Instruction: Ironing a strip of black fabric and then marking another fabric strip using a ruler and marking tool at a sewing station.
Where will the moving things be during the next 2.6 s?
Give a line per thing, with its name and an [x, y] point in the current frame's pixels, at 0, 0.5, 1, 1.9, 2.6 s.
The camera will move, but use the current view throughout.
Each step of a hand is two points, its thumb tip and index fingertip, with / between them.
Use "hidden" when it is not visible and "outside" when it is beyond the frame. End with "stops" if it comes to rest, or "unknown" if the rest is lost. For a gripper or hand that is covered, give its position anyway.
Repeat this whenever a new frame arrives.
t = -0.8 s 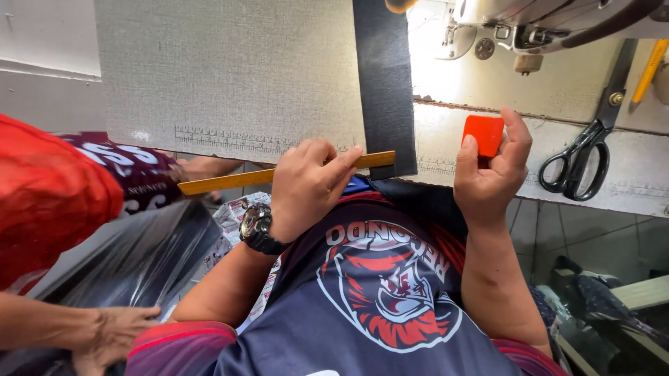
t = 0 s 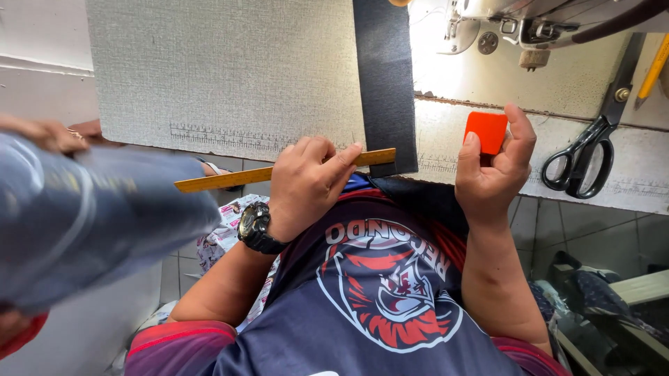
yellow ruler: [285, 171] [286, 172] [286, 172] [269, 73] [266, 73]
left hand: [353, 164]/[359, 149] [353, 163]/[359, 147] [353, 162]/[359, 148] [339, 61]/[347, 41] [338, 62]/[344, 40]

